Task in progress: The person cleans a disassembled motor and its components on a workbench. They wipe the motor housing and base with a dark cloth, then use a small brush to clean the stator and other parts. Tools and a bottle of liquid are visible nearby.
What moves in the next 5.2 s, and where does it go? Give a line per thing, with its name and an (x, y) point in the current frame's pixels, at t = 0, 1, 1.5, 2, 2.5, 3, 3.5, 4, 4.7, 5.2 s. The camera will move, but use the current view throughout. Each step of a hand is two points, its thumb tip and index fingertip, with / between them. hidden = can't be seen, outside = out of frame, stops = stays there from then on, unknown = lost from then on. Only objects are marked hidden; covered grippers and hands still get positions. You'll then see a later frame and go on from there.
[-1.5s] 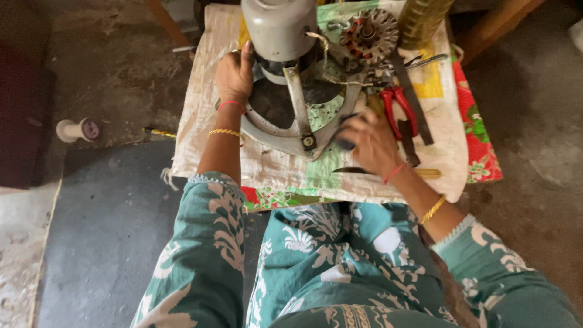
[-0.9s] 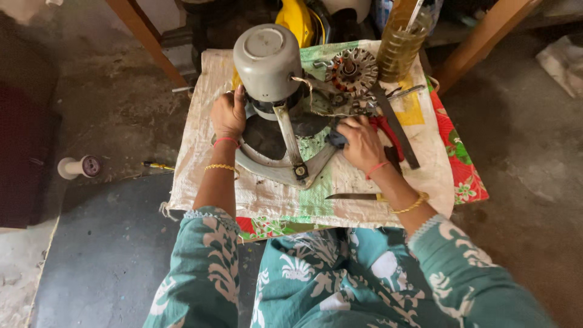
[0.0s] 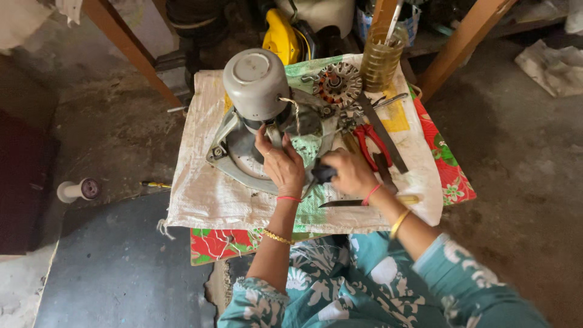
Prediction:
grey motor with metal mounting frame: (266, 117) (263, 117) (264, 119) (265, 117) (264, 111) (262, 111) (260, 104) (267, 124) (272, 130) (264, 126)
dark cloth: (323, 172) (337, 101) (361, 116) (369, 108) (371, 109) (372, 108) (379, 109) (385, 107) (395, 117) (359, 131)
left hand: (285, 134)/(257, 125) (285, 144)/(263, 126) (287, 144)/(263, 128) (292, 145)/(283, 145) (290, 135)/(286, 140) (285, 134)/(281, 140) (279, 125)/(277, 135) (280, 147)/(283, 160) (276, 65)/(244, 43) (276, 67)/(254, 54)
right hand: (335, 175)/(325, 165) (347, 113)/(342, 101) (370, 127)/(369, 110) (352, 130)/(359, 115) (352, 130)/(359, 116) (354, 130)/(360, 117) (359, 130)/(364, 117) (364, 124)/(371, 111) (388, 96)/(398, 84) (366, 217)/(360, 205)

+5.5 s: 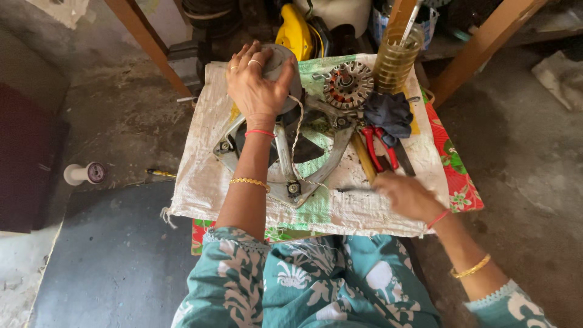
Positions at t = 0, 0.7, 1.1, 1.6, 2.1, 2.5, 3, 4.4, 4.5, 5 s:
knife with yellow handle: (373, 190) (369, 52) (370, 53) (380, 51) (377, 61) (375, 64) (381, 82) (352, 69) (358, 70) (340, 61)
right hand: (382, 193)/(377, 190) (341, 83)/(336, 87) (339, 84)/(334, 86) (353, 78)/(344, 83) (350, 87)/(349, 93) (345, 88)/(339, 90) (368, 107)/(348, 102) (330, 97)/(322, 96) (337, 99)/(331, 100) (325, 91)/(322, 92)

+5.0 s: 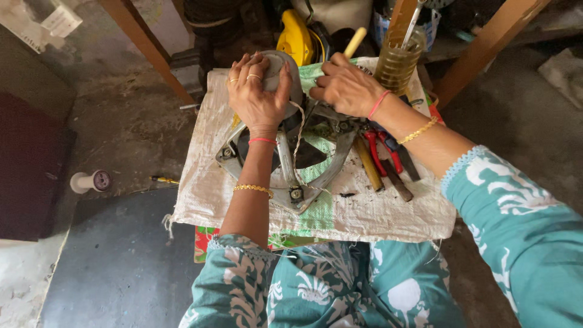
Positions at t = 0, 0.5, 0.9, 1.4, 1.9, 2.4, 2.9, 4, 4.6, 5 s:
knife with yellow handle: (341, 66) (368, 80) (351, 65) (362, 97) (346, 160) (346, 156) (327, 155) (334, 150) (330, 152) (336, 149)
right hand: (326, 96)/(323, 98) (350, 105)/(336, 103) (342, 95)/(330, 94) (363, 104)/(370, 107) (336, 127)/(335, 142) (339, 129)/(338, 140) (324, 129)/(319, 138) (327, 123)/(321, 133) (318, 119)/(317, 133) (327, 123)/(326, 130)

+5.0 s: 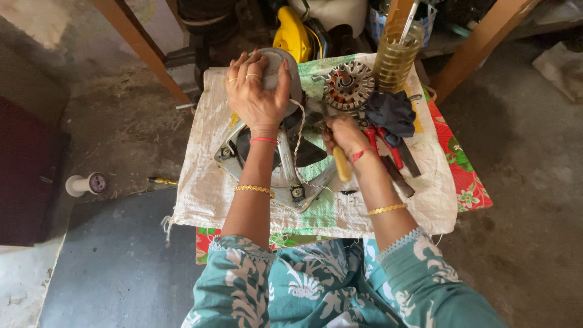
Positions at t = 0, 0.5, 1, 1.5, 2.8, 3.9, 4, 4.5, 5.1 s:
knife with yellow handle: (335, 146) (327, 149) (332, 148) (337, 149) (376, 141) (366, 143) (368, 140) (367, 144) (372, 144)
right hand: (326, 120)/(325, 128) (314, 122)/(317, 132) (316, 124)/(322, 131) (323, 121)/(322, 130) (351, 134)/(346, 121) (348, 131)/(341, 121) (346, 133)/(341, 122) (348, 133)/(342, 123) (347, 138)/(346, 126)

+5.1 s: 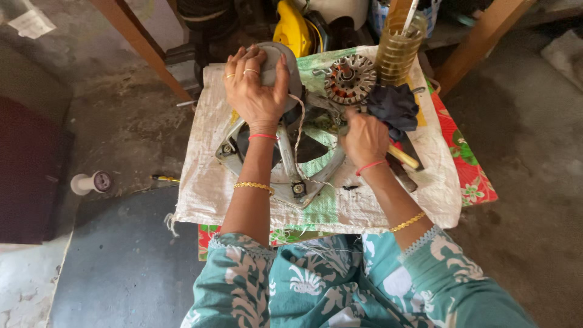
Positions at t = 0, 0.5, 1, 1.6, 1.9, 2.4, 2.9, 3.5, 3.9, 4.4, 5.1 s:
knife with yellow handle: (373, 138) (361, 140) (356, 134) (358, 137) (353, 137) (363, 124) (325, 152) (318, 137) (315, 135) stops
right hand: (348, 132)/(347, 119) (350, 124)/(342, 118) (341, 121)/(330, 112) (349, 128)/(337, 115) (334, 127)/(326, 115) (349, 125)/(349, 119) (319, 134)/(315, 110) (316, 133)/(313, 121) (315, 136)/(312, 116) stops

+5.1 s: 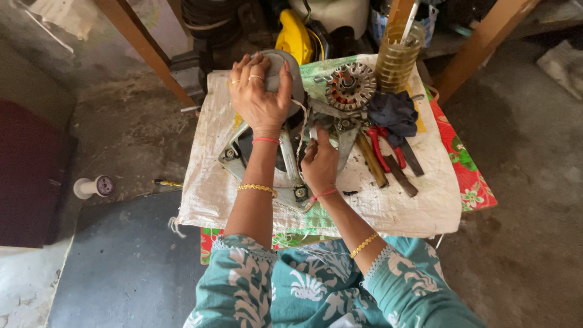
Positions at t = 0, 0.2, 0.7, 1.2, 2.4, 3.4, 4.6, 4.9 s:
knife with yellow handle: (315, 138) (316, 135) (344, 135) (370, 142) (355, 143) (361, 140) (361, 140) (358, 136)
right hand: (317, 144)/(316, 122) (315, 137)/(317, 117) (345, 139)/(343, 121) (354, 138)/(347, 117) (336, 134)/(326, 115) (334, 134)/(327, 120) (332, 129)/(327, 118) (341, 123)/(329, 114)

